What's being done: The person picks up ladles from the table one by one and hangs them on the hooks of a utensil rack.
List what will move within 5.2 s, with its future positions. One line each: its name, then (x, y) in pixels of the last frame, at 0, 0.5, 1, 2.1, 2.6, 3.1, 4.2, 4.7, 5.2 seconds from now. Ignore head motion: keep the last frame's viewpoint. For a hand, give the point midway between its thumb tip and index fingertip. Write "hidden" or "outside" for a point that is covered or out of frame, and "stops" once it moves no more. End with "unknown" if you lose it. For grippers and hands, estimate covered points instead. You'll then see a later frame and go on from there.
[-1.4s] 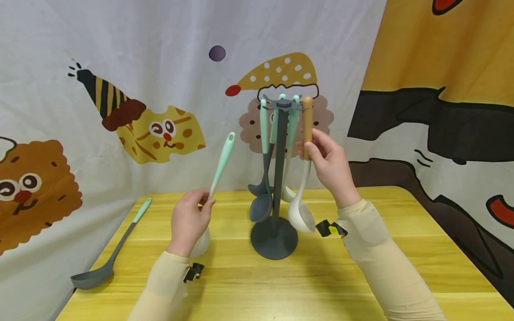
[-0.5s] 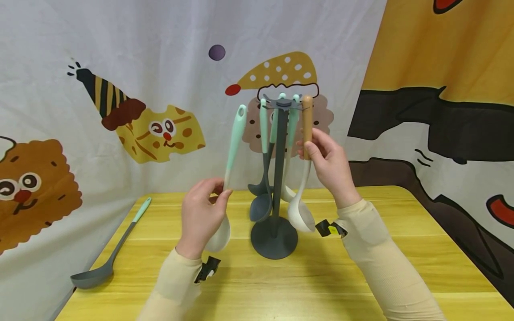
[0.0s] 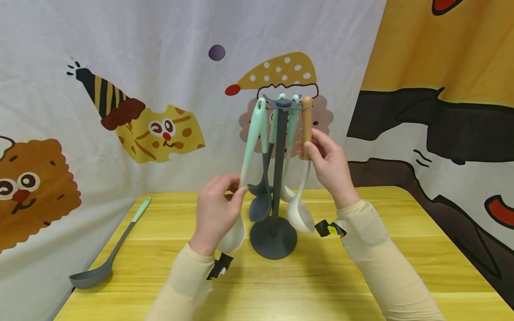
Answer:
white ladle with mint handle: (244, 176) (247, 177) (261, 179) (267, 178) stops
left hand: (246, 187) (253, 188) (265, 193) (273, 195) (265, 192) (261, 189) (246, 191) (232, 197) (215, 200)

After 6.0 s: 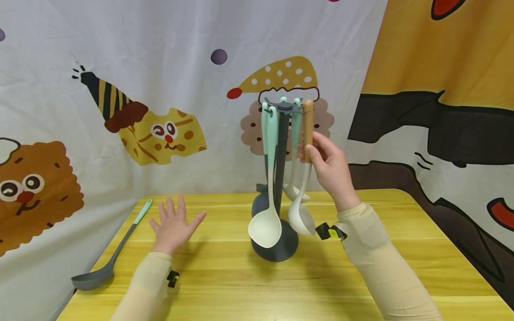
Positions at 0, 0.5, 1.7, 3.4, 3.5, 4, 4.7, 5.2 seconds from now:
gray ladle with mint handle: (121, 245) (121, 245) (121, 245) (126, 242) (130, 239) (148, 216) (178, 197) (195, 189)
left hand: (192, 205) (179, 206) (135, 225) (125, 241) (129, 238) (145, 220) (179, 203) (199, 201)

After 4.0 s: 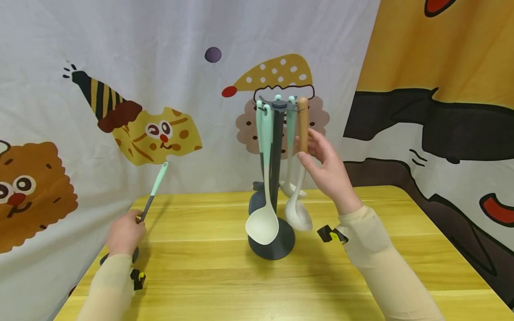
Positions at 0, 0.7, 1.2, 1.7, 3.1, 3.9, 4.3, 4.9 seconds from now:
gray ladle with mint handle: (143, 217) (173, 197) (191, 188) (213, 189) (260, 204) (272, 199) (279, 197) (290, 192)
left hand: (141, 221) (174, 202) (195, 201) (220, 205) (265, 219) (261, 210) (252, 210) (238, 209)
right hand: (303, 140) (313, 144) (317, 152) (312, 160) (267, 182) (277, 178) (284, 175) (295, 168)

